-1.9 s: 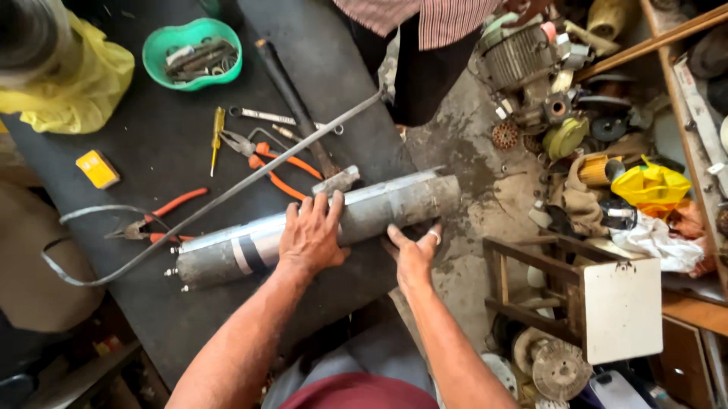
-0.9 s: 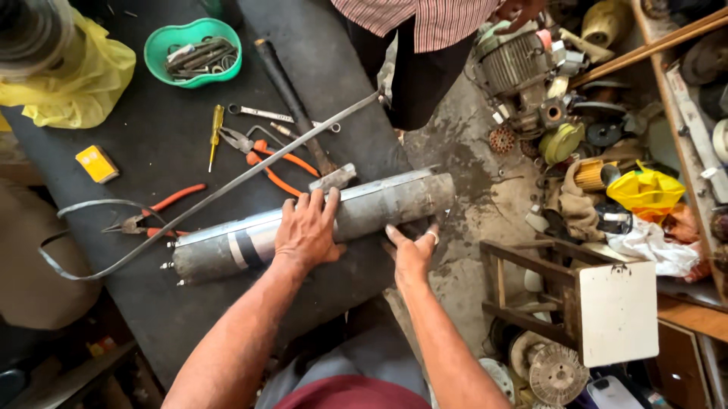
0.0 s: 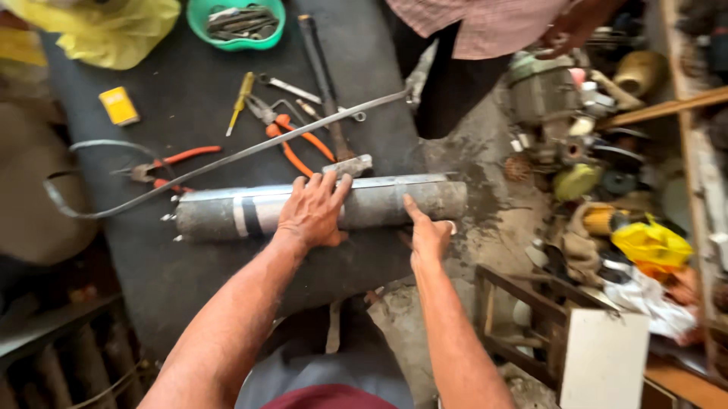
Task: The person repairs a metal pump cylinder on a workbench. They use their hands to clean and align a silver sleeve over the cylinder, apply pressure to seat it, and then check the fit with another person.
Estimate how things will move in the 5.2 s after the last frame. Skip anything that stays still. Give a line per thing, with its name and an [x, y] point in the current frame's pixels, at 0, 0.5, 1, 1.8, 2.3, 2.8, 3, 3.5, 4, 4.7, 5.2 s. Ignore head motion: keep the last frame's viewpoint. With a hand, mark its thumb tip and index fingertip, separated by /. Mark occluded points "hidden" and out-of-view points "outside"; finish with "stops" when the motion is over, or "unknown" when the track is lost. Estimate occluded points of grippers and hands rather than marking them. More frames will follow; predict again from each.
grey metal pump cylinder: [322, 209] [322, 205] [329, 206] [328, 212] [329, 208] [330, 211] [331, 214] [331, 215] [326, 214] [339, 239] [344, 233]
left hand: [339, 237]/[344, 176] [343, 234]/[346, 174] [347, 239]/[352, 178] [348, 243]/[351, 183] [348, 243]/[352, 183] [351, 244]/[354, 183] [350, 245]/[358, 181] [338, 242]/[356, 182] [337, 241]/[354, 183] [326, 277]/[315, 215] [333, 271]/[319, 211]
right hand: [405, 200]/[423, 208] [399, 201]/[424, 205] [404, 195]/[423, 203] [396, 199]/[428, 214] [414, 201]/[493, 192] [446, 181]/[479, 175] [464, 185]/[462, 186] [466, 212]/[472, 211] [455, 204]/[463, 206] [467, 218]/[478, 219] [493, 214]/[489, 220]

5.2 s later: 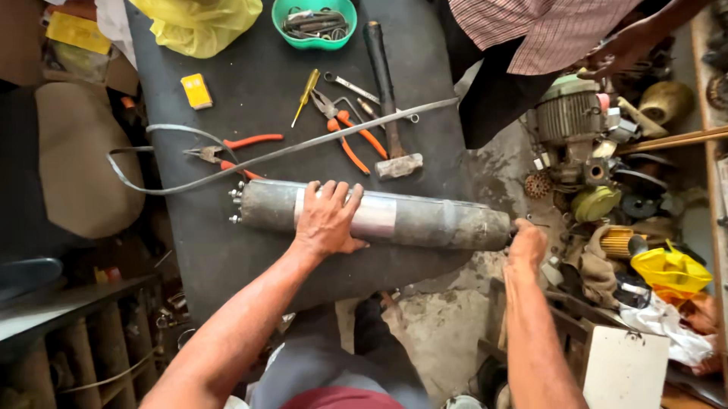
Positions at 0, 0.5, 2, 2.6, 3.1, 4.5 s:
grey metal pump cylinder: [375, 216] [389, 215] [339, 235] [346, 215] [343, 208] [346, 208]
small dark abrasive piece: hidden hidden [347, 283] [307, 175] [316, 172] [317, 168]
small dark abrasive piece: hidden hidden [376, 291] [391, 230] [383, 206] [369, 245]
left hand: [363, 248]/[361, 187] [317, 268]/[310, 242] [352, 292]/[357, 287] [315, 172]/[308, 166] stops
right hand: [521, 221]/[515, 227] [496, 235]/[511, 229] [365, 291]/[362, 287] [386, 231]/[387, 224] [375, 206]/[381, 197] [365, 242]/[377, 195]

